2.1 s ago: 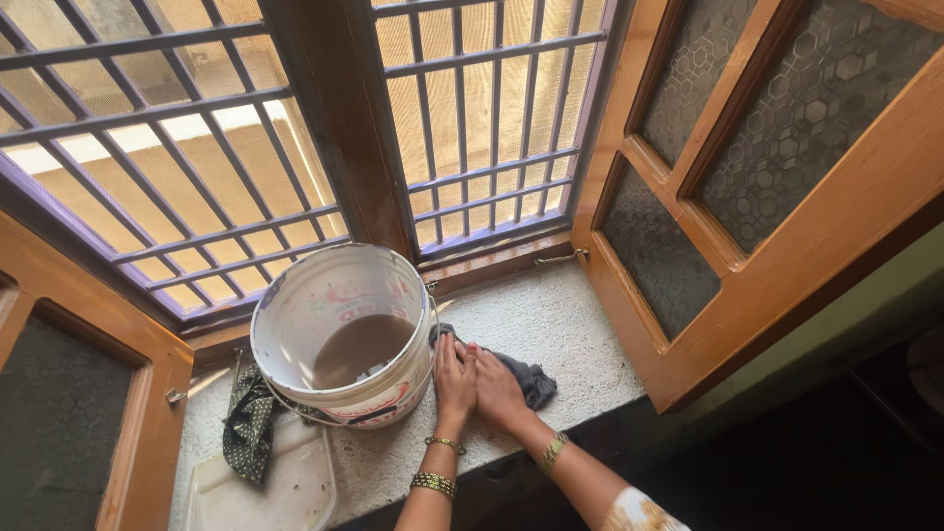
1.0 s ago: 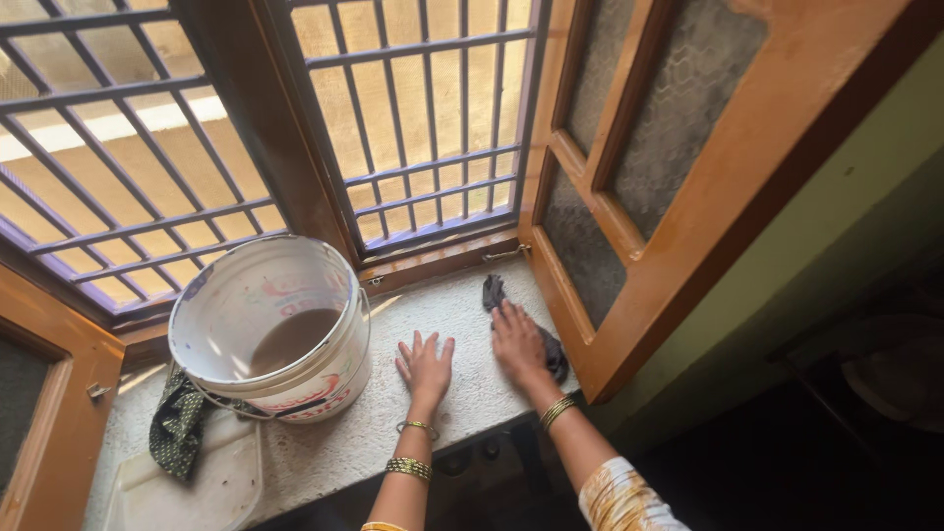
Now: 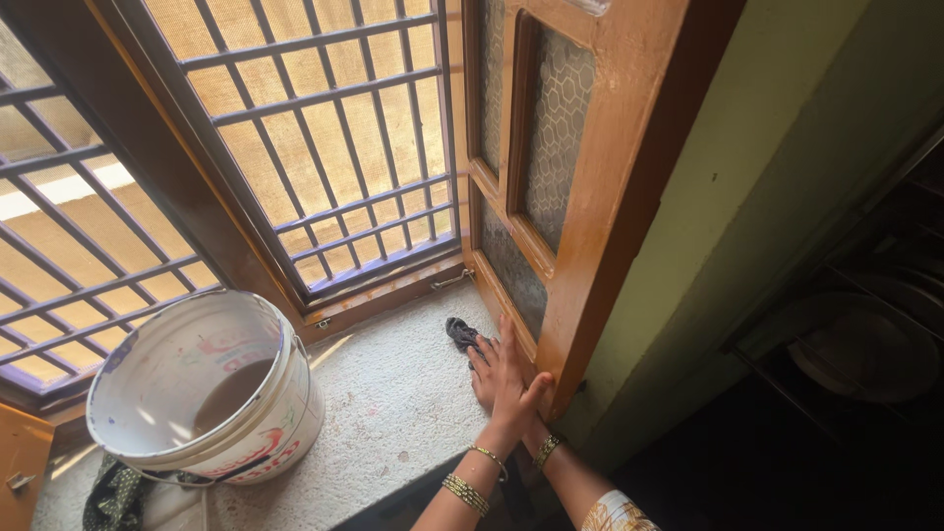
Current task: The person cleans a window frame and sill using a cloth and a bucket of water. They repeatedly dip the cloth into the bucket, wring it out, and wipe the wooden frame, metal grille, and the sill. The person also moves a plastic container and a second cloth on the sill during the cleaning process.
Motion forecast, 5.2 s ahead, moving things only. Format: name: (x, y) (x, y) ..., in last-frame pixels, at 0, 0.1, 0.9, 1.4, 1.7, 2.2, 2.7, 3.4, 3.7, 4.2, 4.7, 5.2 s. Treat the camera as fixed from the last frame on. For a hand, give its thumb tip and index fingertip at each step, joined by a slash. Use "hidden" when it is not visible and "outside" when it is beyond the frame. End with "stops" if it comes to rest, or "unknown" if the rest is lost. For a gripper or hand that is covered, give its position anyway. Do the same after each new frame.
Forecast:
dark grey cloth: (469, 341) (471, 341) (465, 341) (474, 322) (477, 298) hidden hidden (450, 390) (415, 440) (498, 340) (529, 392) (414, 379)
wooden window shutter with patterned glass: (546, 170) (553, 170) (545, 169) (559, 168) (574, 168) (561, 180) stops
left hand: (553, 376)/(507, 321) (567, 392)/(512, 322) (579, 393)/(533, 323) (590, 396)/(548, 326) (590, 397)/(562, 323) (493, 352)/(477, 324) (475, 368)/(458, 345) (412, 365)/(388, 356) (398, 367)/(375, 360) (421, 383)/(406, 370) (410, 390)/(402, 379) (367, 401)/(346, 387)
right hand: (473, 375)/(472, 346) (475, 375)/(474, 347) (479, 375)/(470, 348) (477, 351)/(474, 327) (470, 323)/(478, 301) (480, 314)/(490, 300) (513, 339)/(523, 329) (403, 383)/(404, 371) (350, 471)/(335, 437) (488, 364)/(497, 348) (489, 383)/(500, 368) (368, 393)/(367, 357)

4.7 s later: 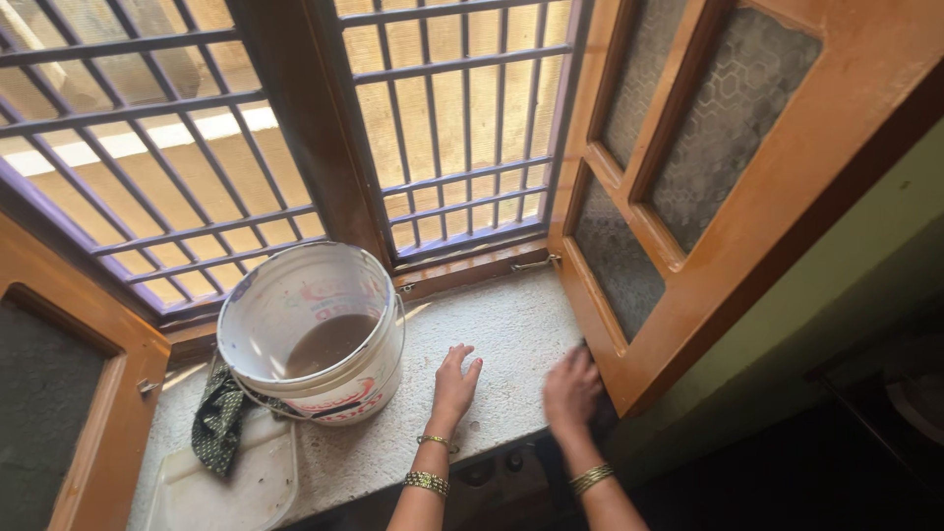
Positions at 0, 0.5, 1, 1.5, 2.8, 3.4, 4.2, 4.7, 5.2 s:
dark grey cloth: (596, 386) (485, 352) (499, 412) (447, 276) (448, 280) (446, 291) (482, 286) (479, 288) (486, 281)
left hand: (480, 362)/(472, 349) (439, 365)/(419, 348) (435, 365)/(431, 354) (450, 372)/(425, 345) (445, 359)/(420, 346) (444, 361)/(421, 346) (458, 351)/(438, 333) (455, 301)/(432, 265) (448, 302)/(429, 268)
right hand: (556, 370)/(569, 357) (439, 357)/(442, 322) (436, 432)/(431, 408) (417, 277)/(413, 265) (412, 276)/(397, 262) (435, 266)/(421, 260) (473, 258)/(468, 252) (485, 244)/(485, 237) (507, 237)/(504, 229)

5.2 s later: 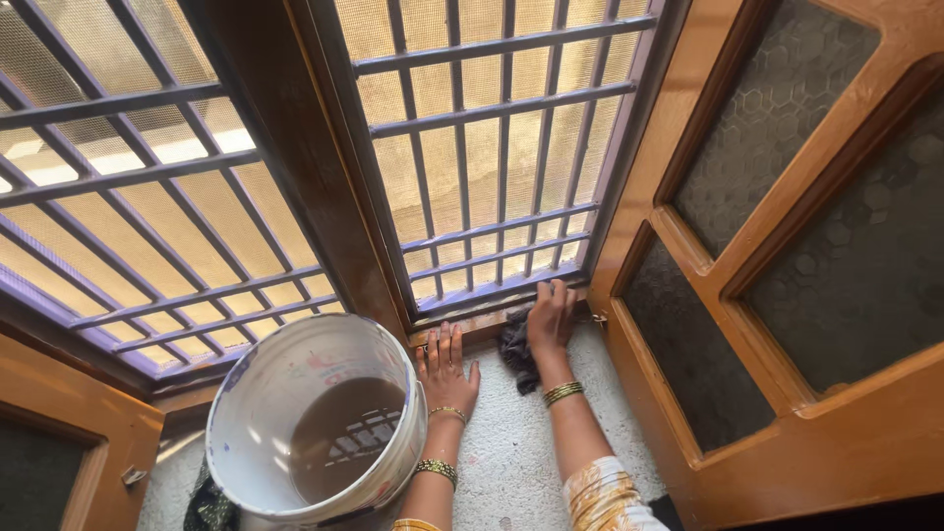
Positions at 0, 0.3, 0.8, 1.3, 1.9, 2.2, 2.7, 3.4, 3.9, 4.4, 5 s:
dark grey cloth: (521, 344) (532, 342) (537, 340) (524, 346) (536, 347) (512, 349) (504, 352) (483, 355) (479, 361) (496, 364) (509, 329)
left hand: (477, 365)/(456, 327) (475, 365)/(458, 326) (471, 367)/(458, 328) (470, 364)/(455, 326) (458, 364)/(432, 328) (445, 362)/(418, 333) (450, 360)/(412, 338) (437, 370)/(416, 336) (431, 373)/(413, 347) (438, 379)/(421, 347) (438, 371)/(421, 341)
right hand: (546, 293)/(542, 283) (561, 282)/(560, 280) (567, 274)/(573, 272) (480, 311)/(480, 304) (495, 307)/(499, 304) (451, 319)/(454, 310) (429, 331)/(425, 323) (467, 344)/(458, 321) (454, 335)/(441, 335) (450, 360)/(439, 349) (516, 297)/(513, 283)

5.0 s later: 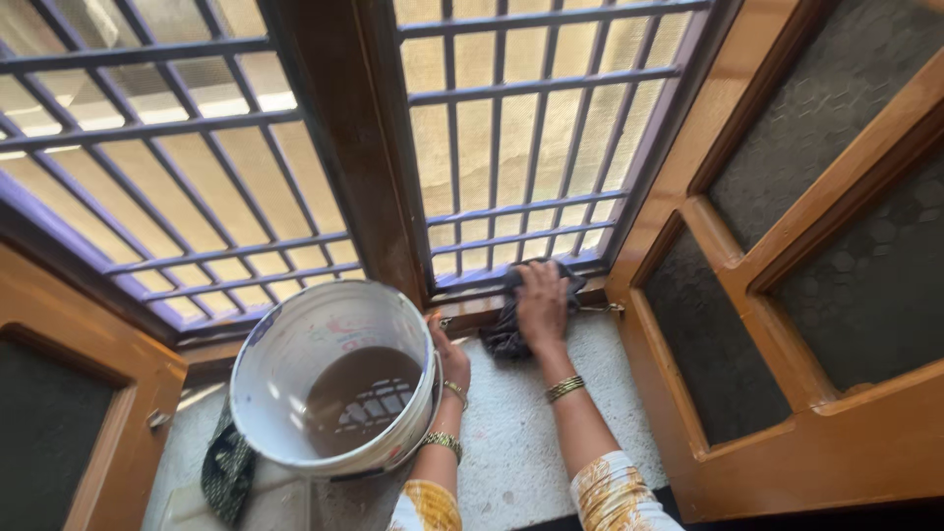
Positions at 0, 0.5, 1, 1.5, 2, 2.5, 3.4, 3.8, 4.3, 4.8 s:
dark grey cloth: (524, 310) (495, 328) (447, 215) (452, 259) (450, 211) (466, 272) (622, 184) (642, 156) (646, 136) (630, 160)
right hand: (534, 279)/(531, 264) (504, 291)/(492, 282) (416, 222)/(422, 178) (430, 286)/(420, 271) (446, 145)/(461, 123) (467, 228)/(474, 212) (616, 172)/(644, 146) (651, 126)/(685, 94) (689, 63)/(727, 21) (678, 46)/(684, 22)

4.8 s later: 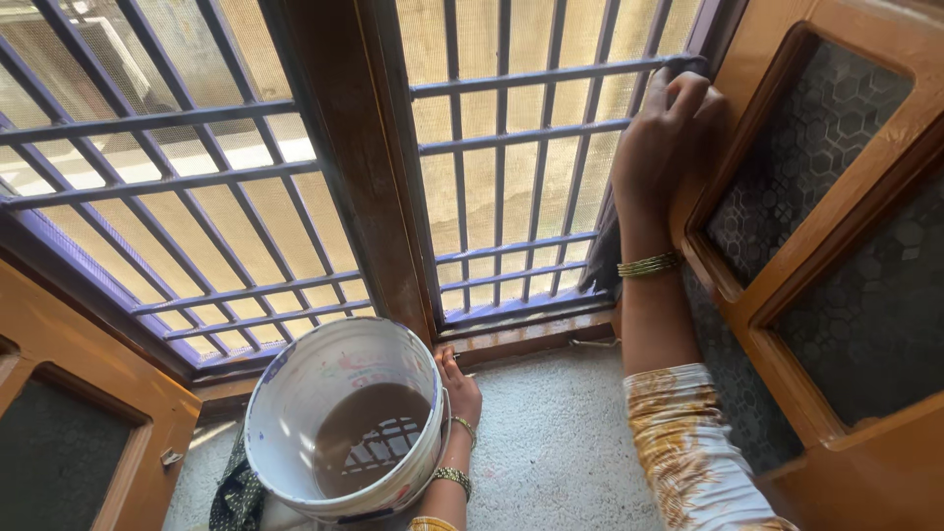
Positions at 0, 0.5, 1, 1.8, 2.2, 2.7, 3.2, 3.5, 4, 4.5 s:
dark grey cloth: (627, 192) (616, 219) (597, 254) (602, 255) (603, 282) (503, 342) (442, 311) (363, 325) (389, 428) (408, 426)
left hand: (462, 375)/(449, 348) (463, 375)/(450, 347) (464, 373)/(451, 345) (465, 373)/(453, 345) (465, 373)/(454, 345) (465, 371)/(449, 343) (450, 353)/(413, 324) (345, 339)/(332, 322) (331, 417)/(327, 410) (330, 402)/(333, 402)
right hand: (665, 86)/(670, 64) (667, 90)/(706, 43) (638, 136)/(679, 104) (614, 226)/(635, 192) (586, 284)/(616, 257) (505, 335)/(525, 301) (443, 278)/(432, 258) (355, 304)/(351, 289) (366, 456)/(378, 428) (376, 466)/(374, 447)

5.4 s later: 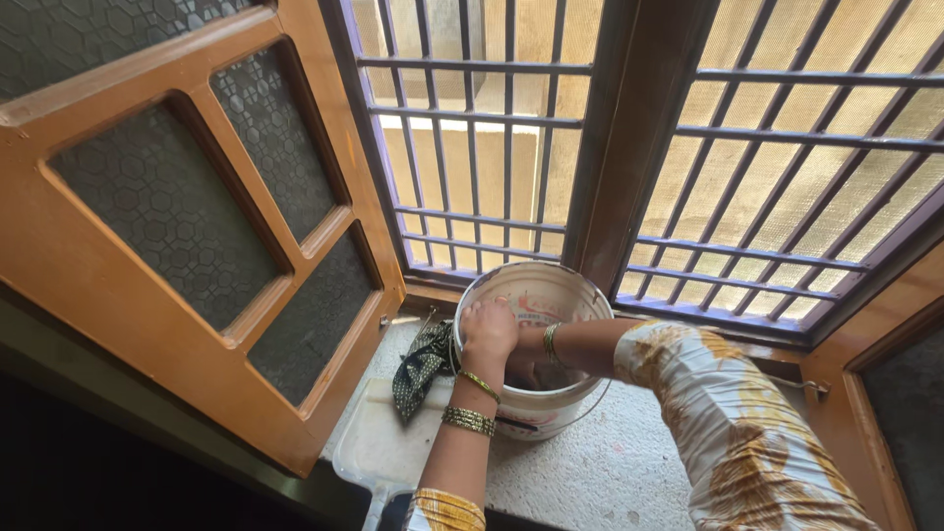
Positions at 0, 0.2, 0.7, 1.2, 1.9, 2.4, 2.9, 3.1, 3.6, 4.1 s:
dark grey cloth: (543, 375) (535, 372) (549, 378) (527, 384) (517, 313) (534, 297) (526, 302) (533, 296) (539, 301) (543, 299)
left hand: (513, 316)/(500, 308) (505, 311)/(497, 297) (518, 316)/(497, 299) (508, 310)/(499, 301) (495, 259)/(497, 269) (504, 257)/(532, 267) (505, 257)/(525, 266) (508, 250)/(515, 269) (528, 265)/(532, 274) (529, 265)/(528, 283)
right hand: (517, 386)/(516, 379) (513, 370)/(512, 364) (517, 386)/(520, 382) (517, 378)/(515, 376) (519, 290)/(506, 276) (545, 258)/(538, 258) (527, 268)/(531, 267) (535, 260)/(529, 255) (538, 245)/(532, 278) (539, 251)/(532, 274)

